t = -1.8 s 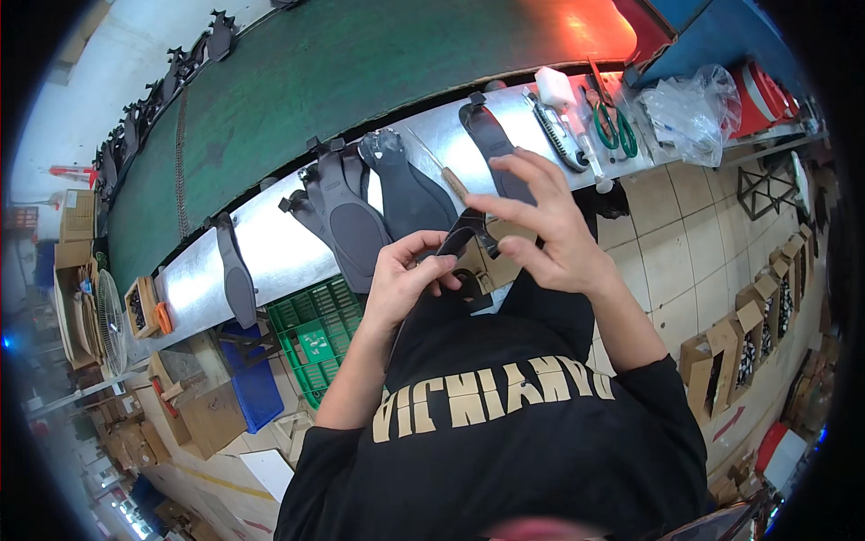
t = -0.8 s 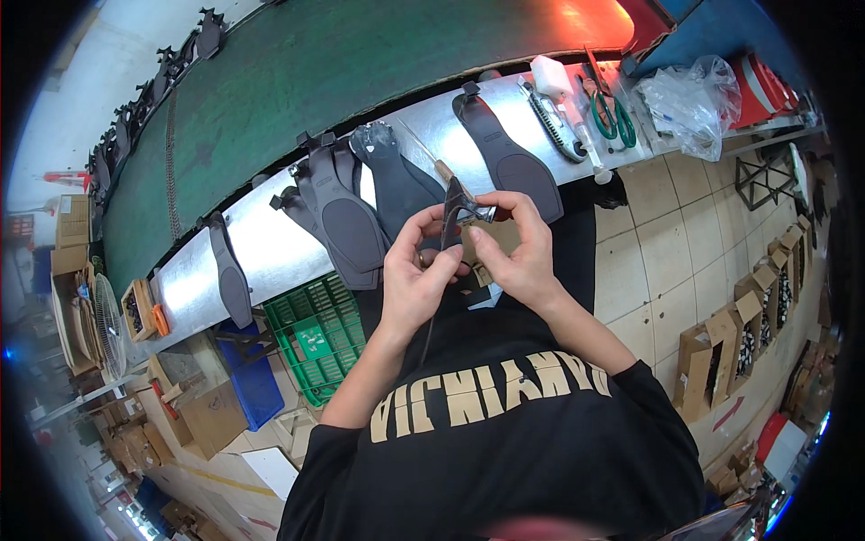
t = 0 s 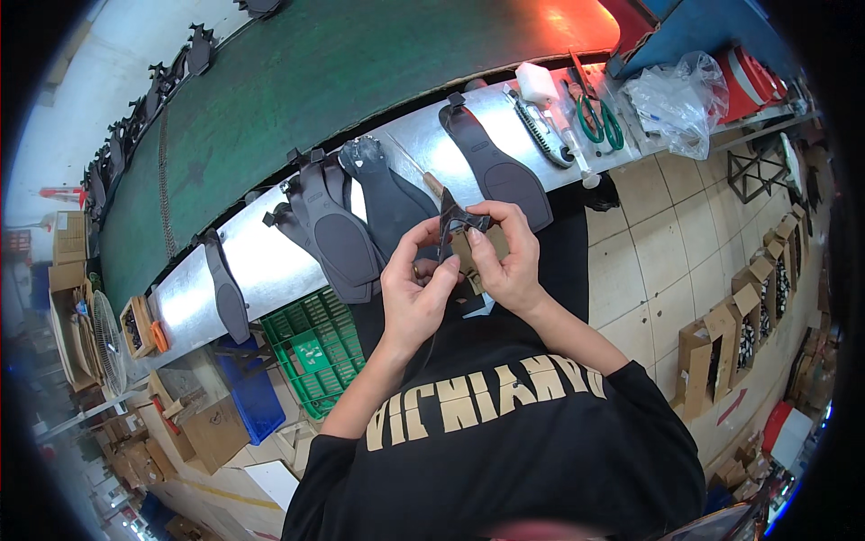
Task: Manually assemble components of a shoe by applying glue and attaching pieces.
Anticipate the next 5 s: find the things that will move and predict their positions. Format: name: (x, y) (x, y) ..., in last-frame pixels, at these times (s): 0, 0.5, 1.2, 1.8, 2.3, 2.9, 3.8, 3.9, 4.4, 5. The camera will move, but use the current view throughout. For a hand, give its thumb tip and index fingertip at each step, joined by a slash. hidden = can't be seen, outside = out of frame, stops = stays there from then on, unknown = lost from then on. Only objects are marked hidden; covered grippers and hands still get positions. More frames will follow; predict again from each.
dark heeled shoe sole: (445, 252) (426, 263) (424, 268) (402, 287) (402, 251) (466, 191) (486, 176) (493, 172) hidden hidden
dark heeled shoe sole: (495, 168) (495, 168) (495, 168) (495, 168) (495, 168) (495, 168) (464, 171) (463, 164) hidden hidden
left hand: (452, 261)/(441, 222) (438, 260)/(432, 222) (435, 262)/(436, 226) (408, 230)/(431, 225) (390, 188)/(420, 181) (420, 206)/(437, 196) (452, 275)/(457, 253) (448, 278)/(453, 255) (428, 299)/(433, 276) (331, 299)/(341, 290)
right hand: (473, 235)/(476, 212) (484, 236)/(477, 216) (481, 243)/(478, 231) (538, 156)/(496, 163) (514, 211)/(499, 231) (506, 215)/(495, 191) (535, 214)/(521, 212) (543, 209)/(529, 202) unknown

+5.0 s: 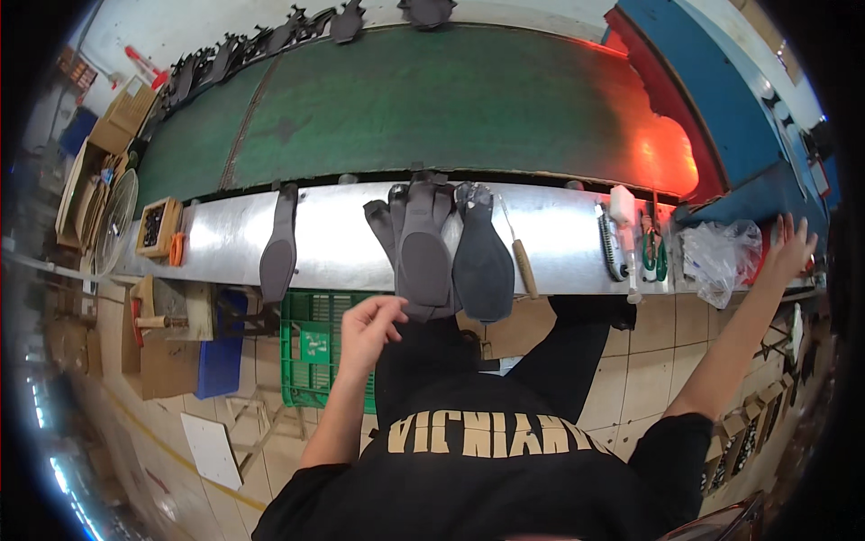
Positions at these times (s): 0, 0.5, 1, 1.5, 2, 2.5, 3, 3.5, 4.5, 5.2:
dark heeled shoe sole: (423, 248) (423, 248) (434, 253) (497, 321) (500, 337) (506, 310) (507, 310) (504, 315) (498, 327) (474, 290)
clear plastic syringe: (631, 261) (631, 261) (631, 261) (631, 261) (631, 261) (631, 261) (631, 261) (631, 261) (631, 261) (602, 282)
white foam block: (622, 204) (622, 204) (622, 204) (622, 204) (622, 204) (622, 204) (622, 204) (622, 204) (622, 204) (565, 208)
left hand: (397, 303)/(406, 300) (436, 236)/(407, 207) (434, 232)/(426, 205) (498, 329)/(508, 293) (517, 347)/(529, 274) (519, 344)/(520, 264) (517, 340)/(523, 271) (515, 339)/(522, 277) (501, 312)/(522, 295) (495, 295)/(489, 237)
right hand: (801, 219)/(804, 223) (549, 305)/(540, 317) (538, 321)/(531, 311) (538, 276)/(548, 249) (535, 298)/(535, 284) (545, 309)/(547, 279) (541, 315)/(537, 288) (536, 315)/(529, 289) (655, 261)/(657, 249) (612, 307)/(620, 280)

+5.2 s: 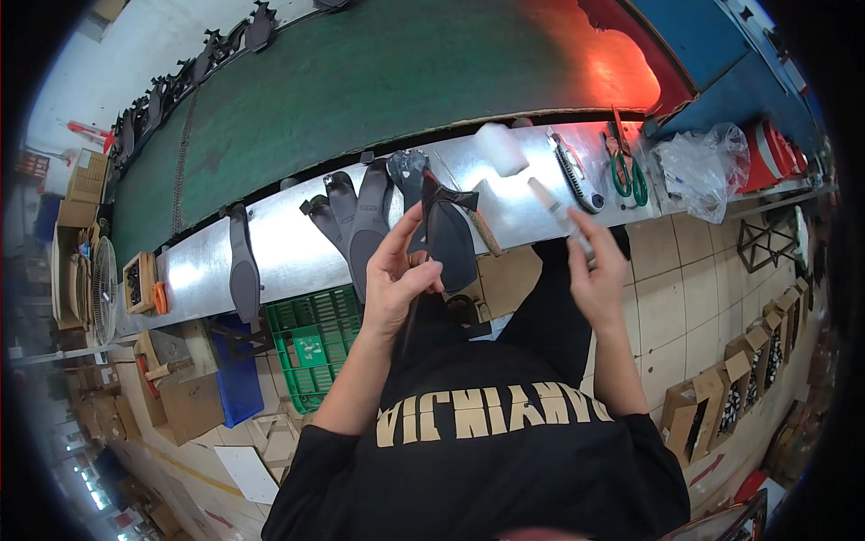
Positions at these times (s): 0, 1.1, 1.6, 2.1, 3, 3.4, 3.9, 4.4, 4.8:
dark heeled shoe sole: (420, 264) (425, 298) (434, 314) (434, 316) (431, 314) (424, 288) (391, 293) (403, 301) (401, 323)
clear plastic syringe: (562, 218) (545, 297) (527, 317) (537, 314) (548, 292) (572, 267) (558, 254) (535, 286) (525, 296)
white foam block: (501, 149) (437, 252) (452, 269) (454, 271) (452, 268) (430, 245) (430, 232) (458, 265) (464, 281)
left hand: (436, 265)/(419, 205) (443, 302)/(446, 272) (444, 321)/(451, 296) (445, 321)/(456, 297) (445, 318)/(454, 294) (436, 292)/(441, 270) (381, 240)/(431, 232) (404, 254)/(461, 271) (424, 268)/(460, 285)
right hand: (581, 243)/(580, 211) (610, 282)/(565, 305) (584, 273)/(547, 325) (606, 258)/(560, 325) (606, 213)/(567, 292) (635, 206)/(593, 267) (628, 218)/(579, 255) (573, 272)/(548, 294) (546, 303)/(543, 311)

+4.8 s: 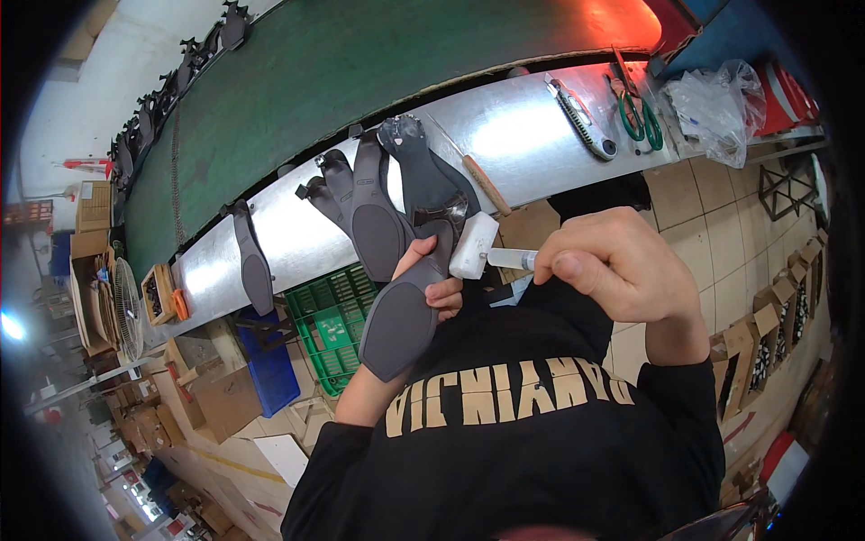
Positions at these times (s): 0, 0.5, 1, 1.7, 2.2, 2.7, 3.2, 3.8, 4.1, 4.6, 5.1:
dark heeled shoe sole: (411, 298) (414, 298) (437, 258) (498, 289) (497, 301) (490, 299) (494, 298) (500, 299) (507, 299) (514, 306) (520, 309)
clear plastic syringe: (531, 261) (542, 255) (573, 130) (516, 136) (505, 163) (569, 204) (569, 220) (586, 207) (589, 207) (596, 208) (604, 209)
white foam block: (473, 246) (478, 243) (470, 181) (468, 220) (478, 173) (486, 188) (496, 186) (515, 189) (521, 191) (525, 187) (531, 190)
left hand: (429, 237)/(468, 251) (433, 235)/(474, 253) (427, 190)/(456, 201) (459, 195)/(486, 197) (471, 185)/(491, 182) (472, 205)/(485, 186) (477, 205)/(493, 185) (494, 205)/(508, 188) (498, 206)/(509, 188) (505, 212)/(512, 191) (513, 216)/(519, 192)
right hand: (555, 267)/(555, 275) (570, 242)/(561, 266) (590, 174)/(581, 140) (495, 191)/(510, 142) (489, 208)/(498, 162) (615, 211)/(577, 201) (631, 197)/(580, 220) (650, 167)/(601, 213) (657, 162)/(603, 209) (669, 162)/(610, 207) (675, 160)/(615, 212)

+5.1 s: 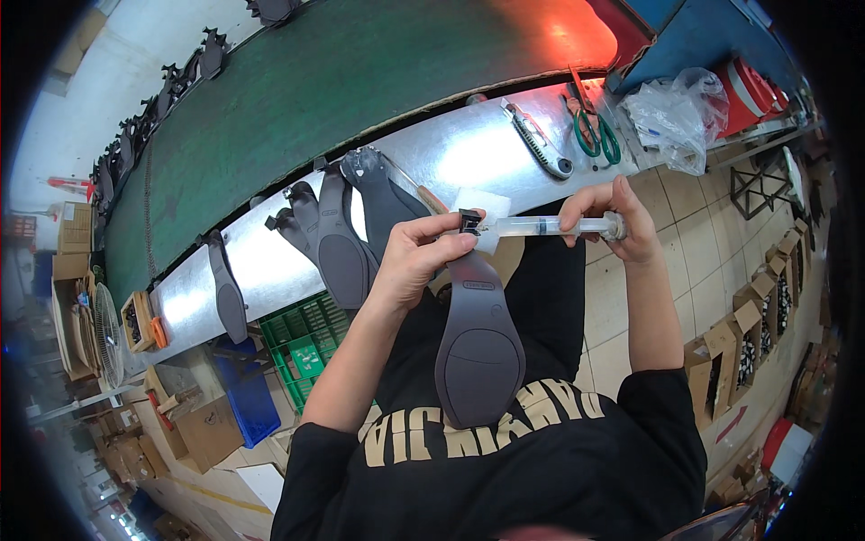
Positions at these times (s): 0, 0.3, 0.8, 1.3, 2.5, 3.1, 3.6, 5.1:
dark heeled shoe sole: (480, 329) (480, 330) (478, 329) (465, 324) (456, 326) (470, 326) (467, 324) (430, 271)
clear plastic syringe: (556, 226) (558, 224) (557, 227) (563, 221) (558, 223) (566, 218) (568, 210) (554, 194)
white foam block: (485, 214) (487, 213) (485, 214) (484, 213) (480, 211) (478, 205) (461, 186) (362, 140)
left hand: (468, 239)/(475, 216) (467, 239)/(476, 217) (469, 237)/(477, 217) (461, 234)/(475, 215) (454, 235)/(473, 208) (457, 232)/(468, 207) (453, 228)/(460, 193) (401, 222)/(390, 155)
right hand: (625, 171)/(568, 228) (633, 169)/(573, 227) (634, 171)/(573, 227) (642, 168)/(578, 219) (634, 169)/(568, 222) (657, 158)/(582, 219) (670, 147)/(584, 209) (668, 150)/(574, 190)

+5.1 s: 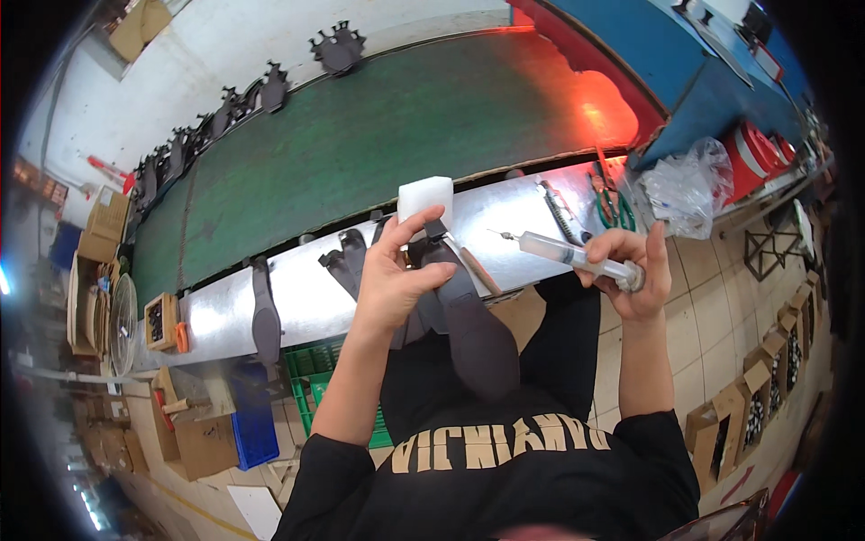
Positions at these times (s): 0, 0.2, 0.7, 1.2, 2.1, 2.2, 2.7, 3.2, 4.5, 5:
dark heeled shoe sole: (470, 316) (451, 303) (454, 317) (457, 319) (459, 320) (459, 320) (461, 319) (462, 325) (446, 358) (443, 362)
clear plastic syringe: (576, 258) (547, 284) (524, 296) (522, 295) (522, 298) (523, 297) (525, 293) (530, 293) (532, 259) (535, 248)
white foam block: (426, 200) (401, 221) (403, 239) (410, 240) (415, 239) (414, 239) (412, 237) (412, 242) (441, 243) (447, 249)
left hand: (451, 273)/(446, 216) (436, 282)/(426, 238) (435, 295)/(427, 256) (438, 298)/(433, 257) (441, 296)/(438, 254) (441, 295)/(437, 254) (440, 297)/(435, 254) (439, 300)/(434, 257) (430, 299)/(440, 248) (440, 303)/(451, 256)
right hand: (667, 222)/(591, 255) (638, 236)/(559, 282) (603, 248)/(534, 296) (595, 247)/(533, 295) (593, 250)/(532, 298) (595, 250)/(533, 298) (597, 247)/(533, 294) (600, 245)/(536, 292) (583, 215)/(535, 255) (561, 196)/(528, 243)

